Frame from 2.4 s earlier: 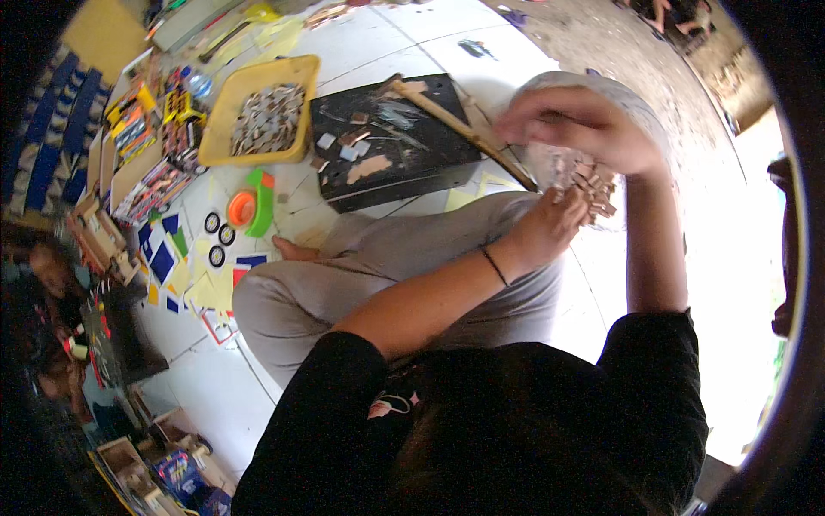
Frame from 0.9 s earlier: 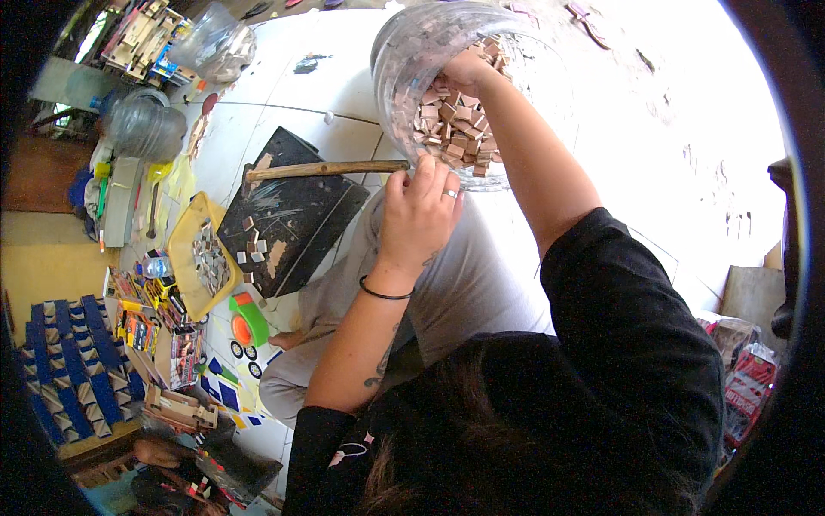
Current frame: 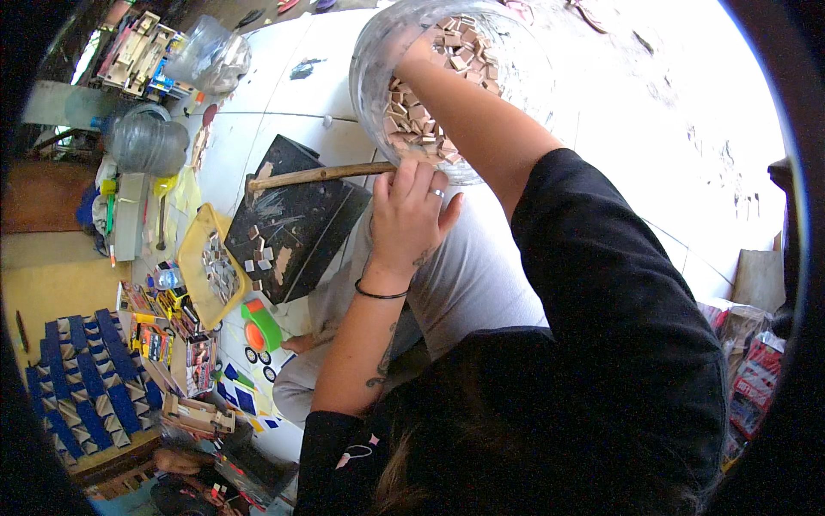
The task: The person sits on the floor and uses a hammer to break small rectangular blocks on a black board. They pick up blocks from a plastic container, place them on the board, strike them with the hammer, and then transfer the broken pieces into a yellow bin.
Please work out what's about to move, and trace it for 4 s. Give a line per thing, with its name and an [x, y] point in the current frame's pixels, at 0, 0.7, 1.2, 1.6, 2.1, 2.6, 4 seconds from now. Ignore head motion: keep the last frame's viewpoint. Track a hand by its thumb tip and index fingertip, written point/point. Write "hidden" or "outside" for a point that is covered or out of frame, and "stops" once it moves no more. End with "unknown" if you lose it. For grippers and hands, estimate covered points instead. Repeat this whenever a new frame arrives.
clear plastic container of blocks: [451, 88] [404, 85] [396, 85] [395, 84] [391, 87] [411, 85] [424, 80]
left hand: [459, 196]/[437, 179] [451, 193]/[426, 167] [446, 192]/[424, 166] [447, 194]/[424, 167] [450, 194]/[424, 170] [456, 194]/[435, 168] [460, 196]/[439, 170]
right hand: [381, 45]/[392, 41] [370, 52]/[377, 49] [363, 77]/[371, 69] [344, 32]/[345, 42] [369, 90]/[369, 73] [372, 50]/[377, 54] [405, 19]/[406, 25]

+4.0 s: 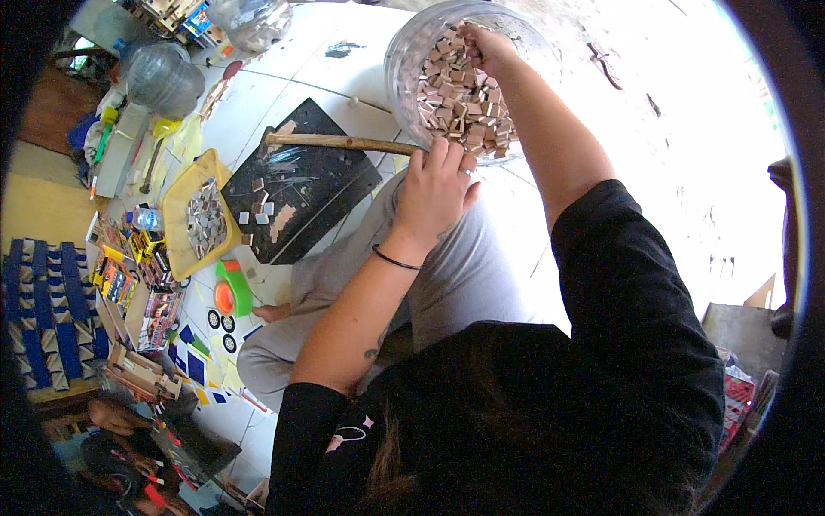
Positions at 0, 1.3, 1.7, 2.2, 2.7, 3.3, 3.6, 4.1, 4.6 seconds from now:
right hand: [459, 29]/[455, 35] [463, 55]/[466, 52] [463, 34]/[466, 43] [466, 55]/[471, 51] [461, 54]/[463, 46] [456, 32]/[455, 39] [453, 67]/[466, 59] [443, 44]/[449, 48] [464, 24]/[460, 34]

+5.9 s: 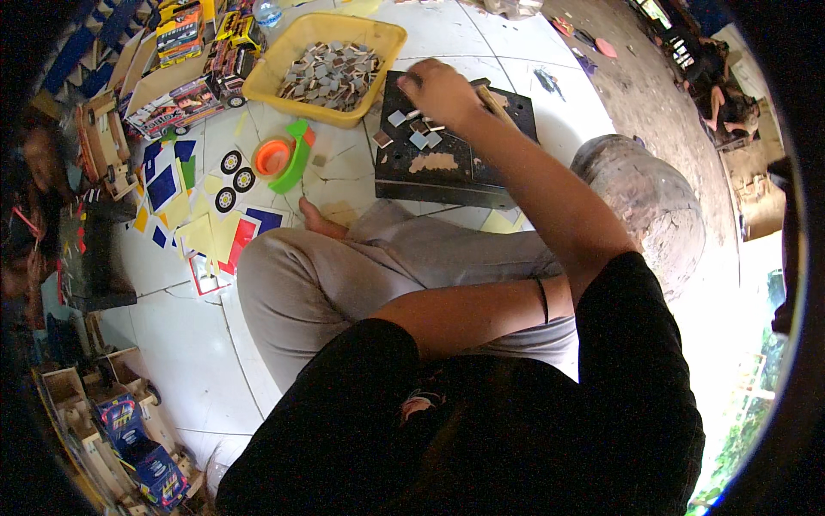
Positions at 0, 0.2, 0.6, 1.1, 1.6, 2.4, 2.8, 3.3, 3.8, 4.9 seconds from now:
clear plastic container of blocks: [638, 210] [635, 213] [637, 221] [642, 228] [641, 229] [641, 228] [641, 225] stops
handful of small grey and brown blocks: [412, 85] [431, 108] stops
left hand: [619, 298]/[626, 288] [612, 302]/[620, 291] [609, 297]/[615, 285] [589, 292]/[601, 273] [586, 295]/[598, 274] [584, 295]/[599, 274] [584, 294]/[599, 274] [584, 294]/[601, 273] stops
right hand: [402, 91]/[403, 75] [379, 163]/[366, 139] [475, 184]/[466, 139] [620, 179]/[634, 178] [575, 227]/[571, 203] [639, 179]/[639, 175] [634, 167]/[635, 170] [615, 158]/[619, 162] [658, 181]/[648, 168] [614, 175]/[615, 175]

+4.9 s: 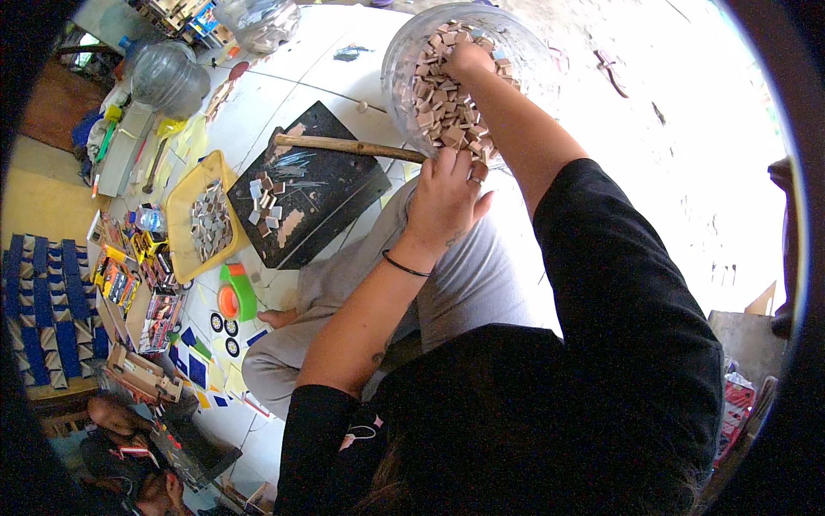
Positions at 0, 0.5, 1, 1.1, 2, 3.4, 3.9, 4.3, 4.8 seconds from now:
right hand: [451, 63]/[456, 60] [422, 33]/[436, 43] [405, 99]/[420, 90] [403, 96]/[418, 90] [493, 62]/[497, 65] [450, 57]/[453, 47] [463, 63]/[468, 55] [474, 69]/[477, 58] [472, 55]/[471, 46]

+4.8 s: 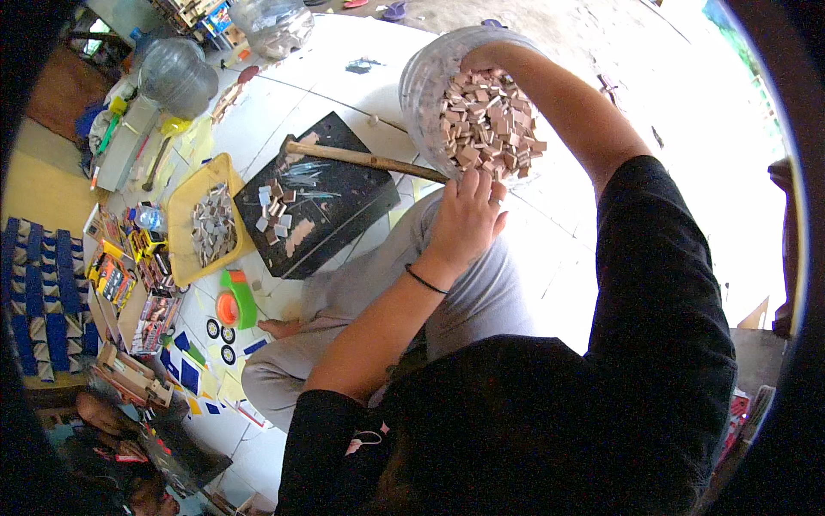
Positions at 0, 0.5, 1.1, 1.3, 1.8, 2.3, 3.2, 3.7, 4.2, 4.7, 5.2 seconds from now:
handful of small grey-faced blocks: hidden hidden hidden hidden hidden hidden hidden hidden [484, 102] [588, 121] [588, 152]
left hand: [504, 218]/[494, 188] [503, 216]/[492, 184] [505, 213]/[494, 181] [502, 215]/[492, 182] [502, 216]/[493, 181] [501, 215]/[493, 178] [503, 210]/[493, 177] [506, 210]/[494, 178] [505, 211]/[491, 184] [505, 216]/[492, 185] [487, 190]/[484, 178]
right hand: [484, 76]/[484, 67] [481, 68]/[484, 66] [453, 45]/[452, 54] [459, 43]/[454, 54] [442, 65]/[451, 66] [443, 55]/[442, 62] [489, 77]/[490, 73] [481, 70]/[480, 67] [483, 76]/[461, 85] [599, 76]/[587, 90] [603, 116]/[594, 130]

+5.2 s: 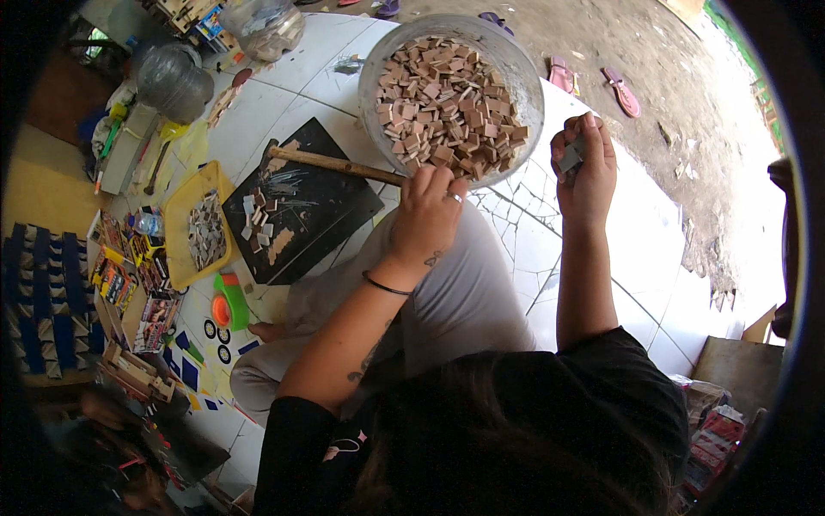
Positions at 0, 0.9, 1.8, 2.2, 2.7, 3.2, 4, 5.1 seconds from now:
clear plastic container of blocks: [451, 101] [425, 44] stops
handful of small grey-faced blocks: [571, 156] [534, 149] [249, 213] stops
small square block: hidden hidden hidden hidden [264, 241] [264, 249] [281, 236] [279, 237]
thin metal nail: hidden hidden hidden hidden hidden [304, 168] [280, 213] [271, 235]
left hand: [463, 199]/[459, 186] [350, 106]/[324, 59] [234, 261]/[224, 255] [252, 254]/[239, 247] [272, 241]/[263, 239] [274, 246]/[264, 240] [281, 243]/[274, 239] [285, 243]/[277, 243]
right hand: [589, 115]/[578, 131] [543, 123]/[525, 128] [256, 227]/[247, 223] [252, 212]/[241, 205] [320, 185]/[326, 178] [311, 186]/[309, 183] [282, 217]/[283, 213] [272, 234]/[269, 228]

